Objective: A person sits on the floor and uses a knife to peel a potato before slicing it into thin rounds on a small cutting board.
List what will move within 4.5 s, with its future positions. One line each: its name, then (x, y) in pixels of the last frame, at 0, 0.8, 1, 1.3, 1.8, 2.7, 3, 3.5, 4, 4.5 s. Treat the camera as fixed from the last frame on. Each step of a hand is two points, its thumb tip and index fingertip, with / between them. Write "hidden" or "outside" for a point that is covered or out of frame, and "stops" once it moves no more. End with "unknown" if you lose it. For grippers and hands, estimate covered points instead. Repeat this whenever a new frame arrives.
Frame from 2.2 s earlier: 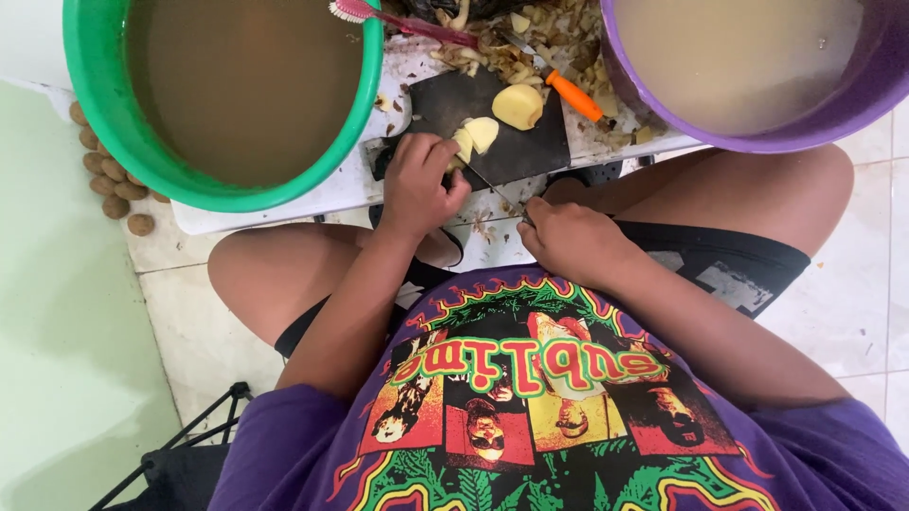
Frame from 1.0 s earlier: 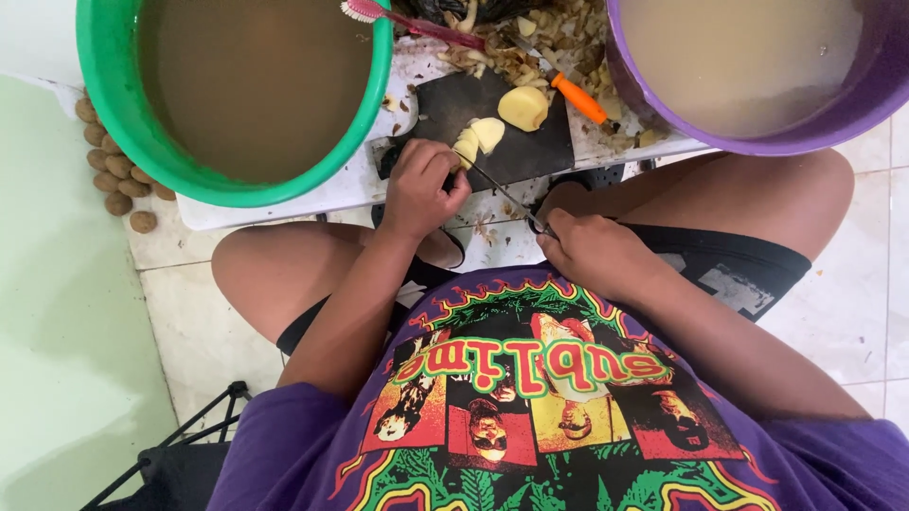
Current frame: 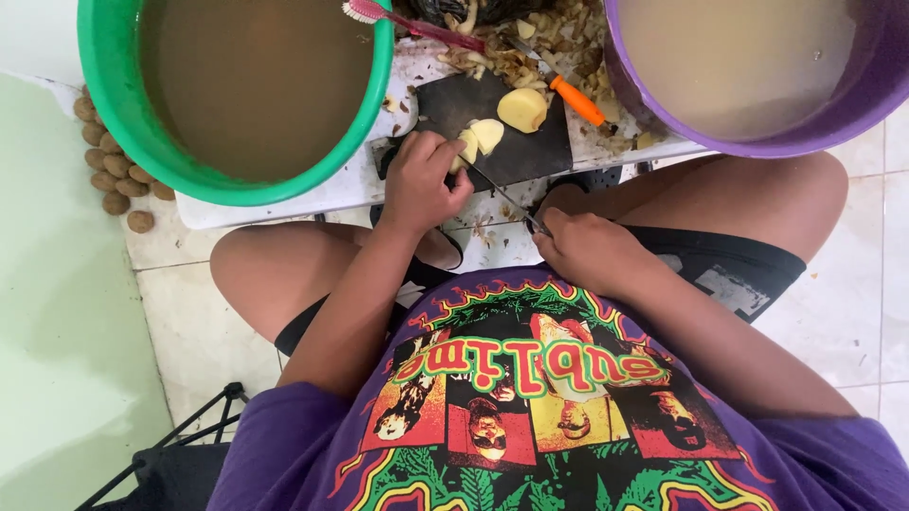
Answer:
kitchen knife with wooden handle: (517, 207) (519, 205) (517, 206) (517, 204) (514, 206) (524, 208) (523, 209) (512, 205) (537, 216) (525, 213)
left hand: (458, 172)/(460, 148) (455, 168)/(456, 164) (457, 166)/(457, 163) (458, 166)/(456, 164) (456, 172)/(458, 153) (452, 168)/(454, 163) (454, 169)/(455, 165) (455, 169)/(456, 153) (454, 170)/(454, 153) (454, 171)/(456, 170)
right hand: (541, 236)/(557, 240) (547, 237)/(563, 240) (546, 237)/(562, 240) (542, 231)/(558, 237) (532, 232)/(552, 233) (555, 239)/(571, 241) (550, 238)/(566, 239) (534, 232)/(551, 231) (565, 246)/(582, 246) (552, 243)/(570, 243)

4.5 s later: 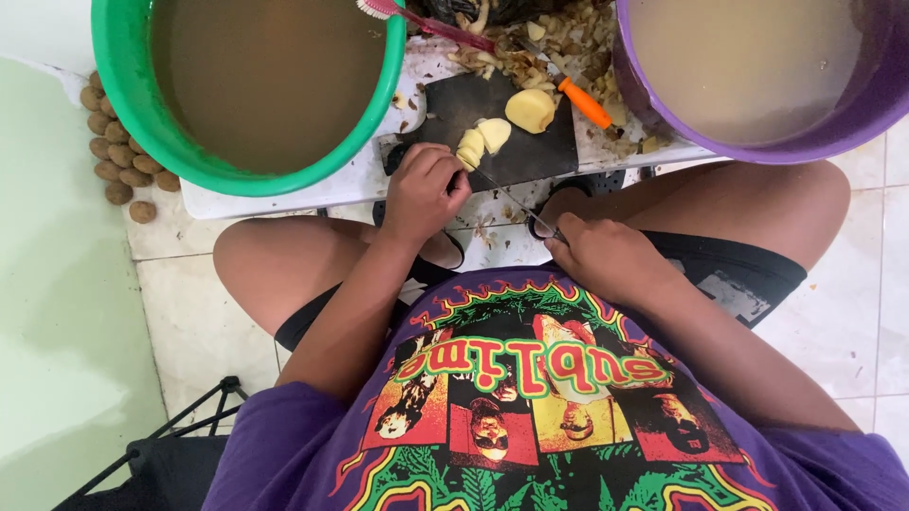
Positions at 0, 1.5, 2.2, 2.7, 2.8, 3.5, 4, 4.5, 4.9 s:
right hand: (555, 243)/(572, 242) (550, 242)/(570, 240) (540, 236)/(562, 236) (535, 229)/(556, 228) (533, 230)/(555, 229) (551, 240)/(572, 240) (544, 234)/(561, 238) (535, 235)/(555, 233) (567, 245)/(586, 245)

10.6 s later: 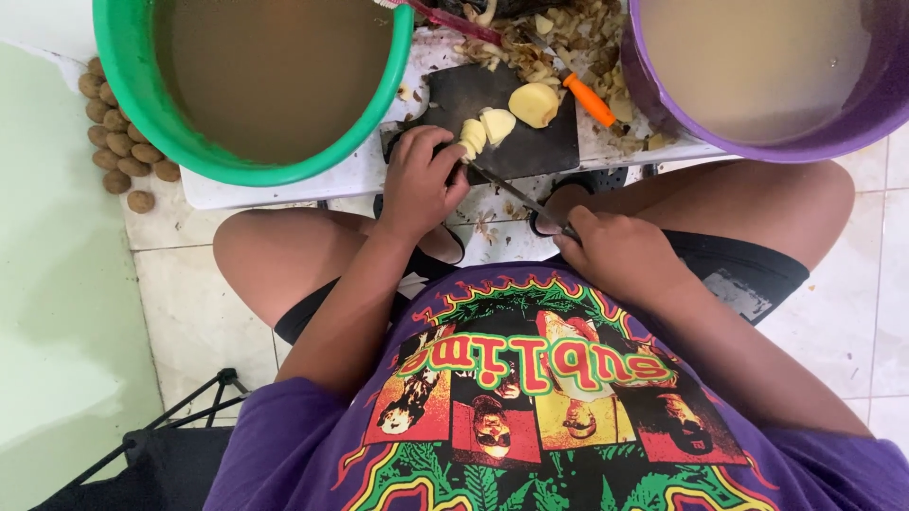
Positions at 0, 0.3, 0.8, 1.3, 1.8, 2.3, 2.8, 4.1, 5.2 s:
kitchen knife with wooden handle: (538, 207) (549, 190) (554, 186) (553, 190) (551, 190) (548, 189) (548, 188) (538, 180) (529, 196)
left hand: (460, 164)/(463, 149) (454, 170)/(469, 112) (459, 168)/(478, 139) (463, 161)/(480, 138) (469, 165)/(480, 133) (462, 153)/(475, 132) (462, 150)/(477, 124) (454, 158)/(464, 143) (476, 174)/(478, 148)
right hand: (565, 239)/(584, 235) (578, 238)/(584, 224) (582, 239)/(586, 219) (580, 241)/(583, 224) (578, 241)/(581, 222) (576, 241)/(580, 224) (576, 239)/(580, 220) (565, 222)/(571, 201) (551, 234)/(559, 219)

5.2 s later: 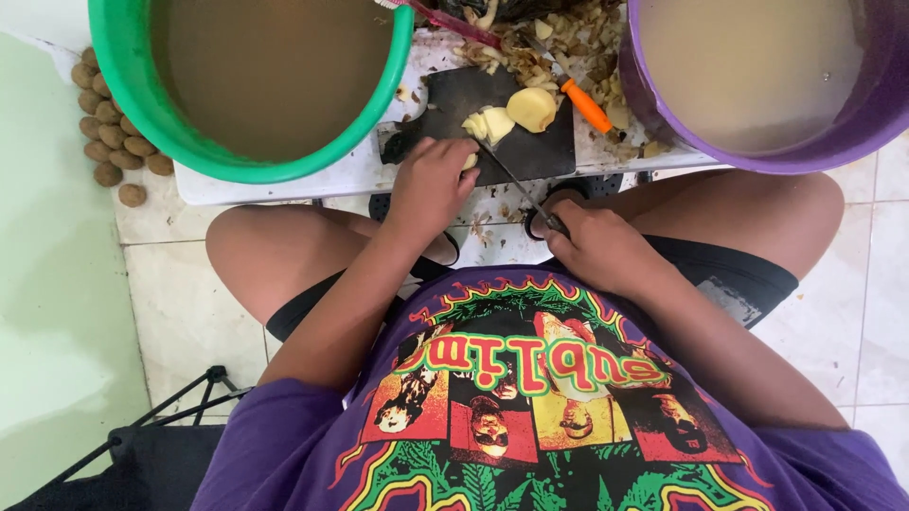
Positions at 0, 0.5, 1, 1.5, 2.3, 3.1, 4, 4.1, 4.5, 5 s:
kitchen knife with wooden handle: (527, 196) (528, 198) (510, 202) (511, 202) (524, 204) (526, 199) (549, 172) (542, 186) (559, 157) (564, 152)
peeled potato piece: (469, 160) (464, 161) (467, 161) (471, 157) (467, 161) (469, 156) outside hidden hidden hidden
left hand: (474, 173)/(476, 147) (471, 179)/(469, 141) (464, 172)/(464, 164) (463, 166)/(465, 166) (463, 174)/(457, 164) (461, 171)/(461, 151) (454, 169)/(445, 143) (451, 169)/(445, 145) (469, 152)/(462, 119) (467, 143)/(475, 118)
right hand: (548, 234)/(555, 220) (553, 239)/(557, 219) (538, 241)/(547, 230) (536, 242)/(552, 236) (544, 239)/(551, 226) (556, 219)/(546, 218) (586, 204)/(568, 200) (573, 208)/(559, 206) (589, 189)/(575, 184) (590, 187)/(578, 182)

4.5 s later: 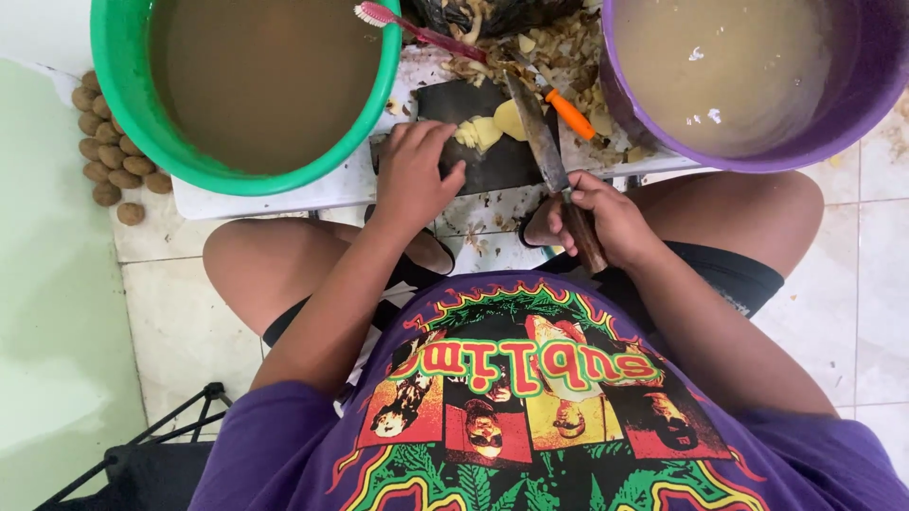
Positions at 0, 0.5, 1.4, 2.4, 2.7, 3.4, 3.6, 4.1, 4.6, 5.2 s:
bunch of thin potato slices: (467, 135) (468, 139) (479, 141) (481, 140) (491, 143) (527, 155) outside hidden hidden hidden
left hand: (461, 161)/(454, 129) (460, 152)/(467, 128) (451, 150)/(473, 142) (461, 154)/(466, 156) (462, 156)/(469, 157) (511, 164)/(519, 159) outside/(686, 5) outside (505, 162)/(496, 114) (460, 158)/(477, 116)
right hand: (579, 194)/(566, 190) (580, 192)/(569, 188) (578, 188)/(567, 183) (574, 188)/(561, 184) (574, 189)/(565, 184) (568, 192)/(556, 187) (563, 199)/(556, 191) (556, 204)/(549, 196) (566, 195)/(561, 182) (556, 205)/(555, 187)

